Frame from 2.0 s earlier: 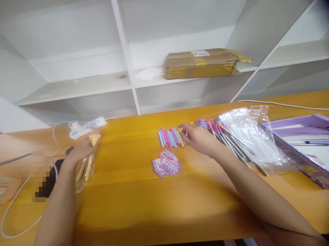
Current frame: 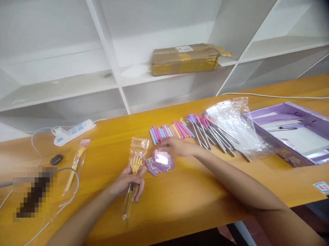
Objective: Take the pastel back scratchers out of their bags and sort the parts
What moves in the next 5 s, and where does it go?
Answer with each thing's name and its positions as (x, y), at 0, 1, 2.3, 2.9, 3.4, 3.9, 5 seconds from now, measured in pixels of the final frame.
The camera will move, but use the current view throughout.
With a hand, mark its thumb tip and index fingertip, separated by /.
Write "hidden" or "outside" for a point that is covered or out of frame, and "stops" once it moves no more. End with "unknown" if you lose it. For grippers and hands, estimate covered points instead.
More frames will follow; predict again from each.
yellow-claw metal back scratcher: (132, 180) (155, 176) (158, 168) (175, 178) (208, 218) (306, 133) (213, 135)
yellow handle sleeve: (129, 204) (146, 188) (145, 183) (153, 183) (165, 223) (132, 155) (149, 139)
clear plastic bag: (133, 180) (172, 142) hidden hidden hidden hidden hidden
left hand: (142, 181)/(144, 170) (152, 194)/(156, 193) (151, 179)/(153, 186) (152, 187)/(148, 194) (156, 223)/(153, 227) (134, 159)/(134, 154) (84, 159)/(78, 157)
right hand: (158, 147)/(160, 149) (178, 127)/(177, 132) (147, 178)/(160, 180) (158, 183)/(166, 195) (194, 226)/(223, 224) (265, 127)/(269, 140) (189, 145)/(191, 149)

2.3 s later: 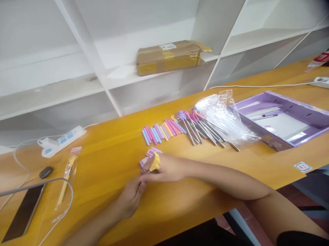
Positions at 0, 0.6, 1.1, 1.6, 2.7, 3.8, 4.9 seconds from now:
yellow-claw metal back scratcher: (150, 170) (166, 178) (198, 215) (278, 122) (202, 129) stops
yellow handle sleeve: (138, 186) (147, 185) (161, 224) (125, 159) (142, 140) stops
yellow-claw metal back scratcher: (67, 178) (67, 178) (67, 178) (67, 178) (69, 178) (132, 204) (150, 183)
yellow handle sleeve: (62, 193) (62, 193) (62, 193) (62, 193) hidden (118, 227) (144, 196)
clear plastic bag: (66, 182) (66, 182) (66, 182) (66, 182) (68, 185) (130, 211) (151, 181)
pink label card: (76, 150) (76, 150) (76, 150) (76, 150) (75, 153) (147, 170) (153, 156)
left hand: (145, 181)/(148, 188) (146, 189)/(143, 197) (153, 226)/(150, 230) (127, 163)/(128, 157) (76, 168)/(69, 167) (144, 202)/(146, 169) (145, 206)/(154, 198)
right hand: (138, 182)/(153, 182) (148, 186)/(158, 196) (183, 226)/(211, 219) (244, 119)/(250, 131) (180, 142)/(182, 147) (153, 169)/(150, 165) (156, 163)/(160, 172)

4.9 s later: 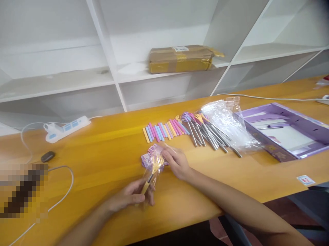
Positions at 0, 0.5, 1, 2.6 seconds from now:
yellow-claw metal back scratcher: (152, 176) (149, 175) (147, 173) (328, 154)
yellow handle sleeve: (145, 187) (139, 190) (142, 184) (118, 172)
clear plastic bag: (153, 174) (161, 152) (223, 102) hidden
left hand: (145, 197)/(153, 192) (146, 191)/(151, 190) (148, 187)/(153, 181) (121, 173)/(119, 178)
right hand: (159, 156)/(162, 166) (168, 141)/(164, 146) (232, 112)/(237, 113) (312, 145)/(314, 167)

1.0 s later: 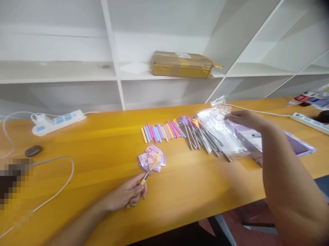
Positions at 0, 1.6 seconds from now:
yellow-claw metal back scratcher: (149, 172) (307, 159)
yellow handle sleeve: (142, 183) (114, 170)
left hand: (145, 187)/(150, 181) (117, 171)/(114, 176)
right hand: (225, 119)/(229, 120) (298, 151)/(296, 170)

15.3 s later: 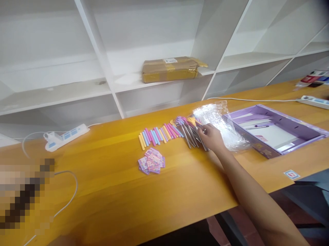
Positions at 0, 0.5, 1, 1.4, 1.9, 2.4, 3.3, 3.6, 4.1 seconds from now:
yellow-claw metal back scratcher: (199, 133) (200, 133) (201, 134) (203, 128) (189, 132) (164, 151) (162, 152) (161, 149) (150, 105)
yellow handle sleeve: (141, 142) (141, 142) (141, 142) (142, 143) (129, 148) (136, 160) (137, 164) (136, 161) (103, 119)
right hand: (199, 129)/(201, 134) (197, 132)/(201, 133) (199, 133)/(203, 135) (200, 129)/(203, 129) (186, 128)/(189, 131) (163, 146)/(162, 151) (160, 150)/(157, 154) (166, 143)/(162, 145) (168, 92)/(168, 100)

